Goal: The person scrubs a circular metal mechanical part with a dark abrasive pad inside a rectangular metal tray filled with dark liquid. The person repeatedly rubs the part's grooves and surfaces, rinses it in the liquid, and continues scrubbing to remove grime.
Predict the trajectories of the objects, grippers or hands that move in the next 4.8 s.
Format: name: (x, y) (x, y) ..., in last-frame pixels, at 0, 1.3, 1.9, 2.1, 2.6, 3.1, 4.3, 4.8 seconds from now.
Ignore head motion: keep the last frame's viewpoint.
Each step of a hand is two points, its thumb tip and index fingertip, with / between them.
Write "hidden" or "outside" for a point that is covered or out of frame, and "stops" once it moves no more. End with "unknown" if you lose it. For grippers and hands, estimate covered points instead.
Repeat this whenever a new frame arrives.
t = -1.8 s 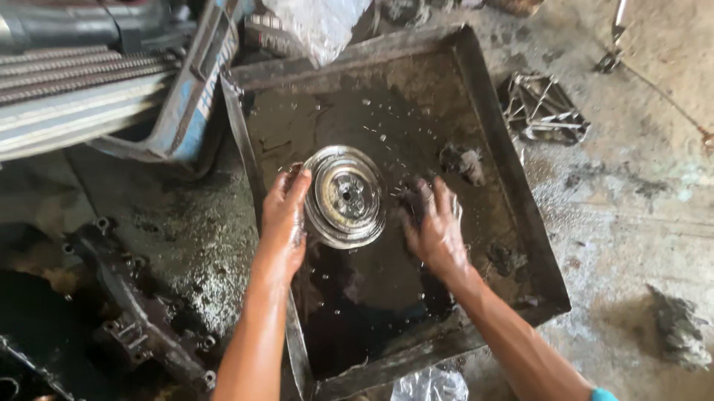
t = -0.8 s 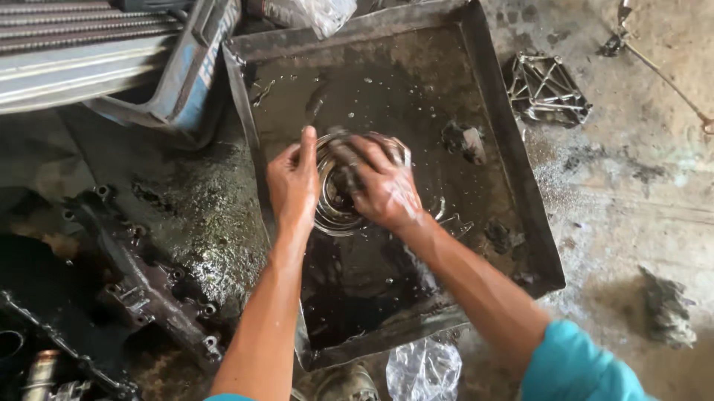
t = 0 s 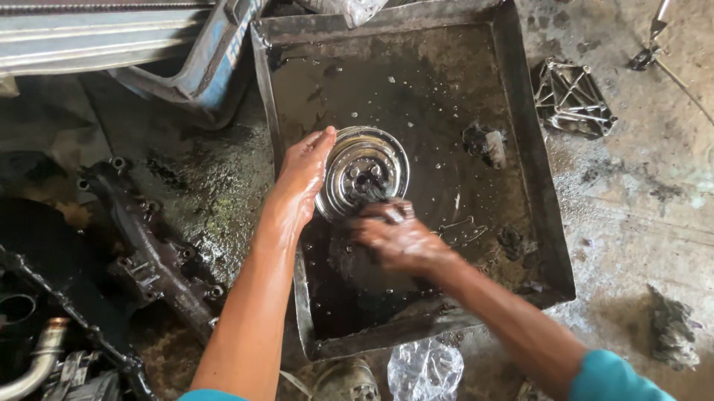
round grooved metal pulley: (363, 174) (401, 156) (389, 173) (400, 150) (403, 151) (385, 154) (375, 185) (362, 171)
dark abrasive scrubbing pad: (368, 214) (423, 133) (411, 179) (442, 166) (411, 109) (385, 140) (376, 151) (414, 119)
left hand: (332, 129)/(345, 138) (388, 160)/(386, 185) (391, 135)/(387, 162) (399, 140)/(397, 157) (372, 128)/(375, 183) (374, 127)/(384, 190) (358, 152)/(388, 163) (364, 153)/(356, 168)
right hand: (376, 243)/(353, 223) (418, 110)/(405, 113) (412, 194)/(411, 163) (438, 168)/(443, 143) (414, 101)/(401, 90) (389, 129)/(376, 133) (375, 184)/(379, 128) (404, 131)/(414, 105)

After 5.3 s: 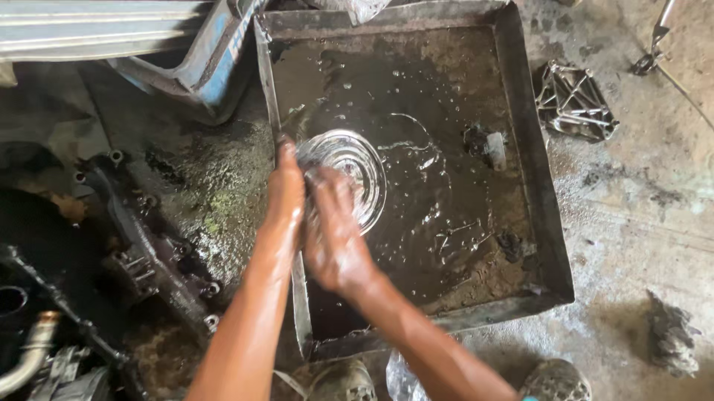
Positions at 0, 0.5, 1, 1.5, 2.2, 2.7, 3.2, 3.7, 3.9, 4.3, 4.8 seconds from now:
round grooved metal pulley: (346, 182) (358, 184) (375, 175) (397, 210) (367, 204) (362, 202) (367, 204) (378, 211) (360, 210) (355, 201) (372, 184)
dark abrasive scrubbing pad: (315, 184) (359, 162) (378, 212) (438, 175) (377, 185) (367, 202) (404, 173) (386, 235) (429, 197) (406, 145) (435, 152)
left hand: (286, 144)/(319, 167) (301, 148)/(324, 179) (352, 149)/(362, 157) (390, 167)/(374, 156) (365, 147)/(359, 164) (351, 148)/(347, 161) (363, 149)/(343, 152) (378, 150)/(353, 158) (365, 151)/(335, 151) (358, 164)/(328, 141) (376, 165)/(364, 139)
right hand: (320, 207)/(329, 164) (356, 152)/(364, 136) (397, 198)/(411, 203) (428, 190)/(442, 152) (378, 200)/(379, 182) (379, 260)/(361, 225) (385, 178)/(384, 193) (380, 232)/(370, 226) (415, 195)/(408, 187) (382, 167)/(387, 147) (430, 157)/(437, 143)

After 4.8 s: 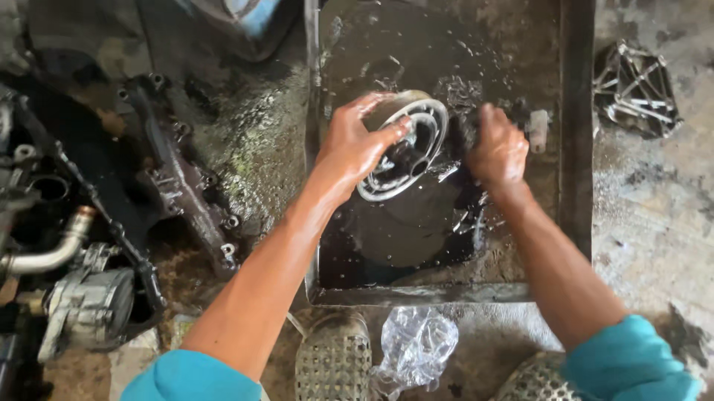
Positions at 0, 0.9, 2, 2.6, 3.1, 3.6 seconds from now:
round grooved metal pulley: (402, 147) (422, 153) (395, 136) (419, 134) (498, 129) (531, 142)
dark abrasive scrubbing pad: (471, 131) (432, 87) (460, 153) (479, 93) (511, 6) (655, 102)
left hand: (410, 127)/(401, 100) (413, 148)/(399, 81) (378, 162)/(352, 144) (420, 138)/(411, 115) (463, 144)/(465, 125) (521, 212)/(485, 163)
right hand: (465, 136)/(476, 122) (442, 78)/(449, 60) (465, 173)/(464, 142) (477, 83)/(458, 70) (514, 54)/outside (582, 157)/(605, 151)

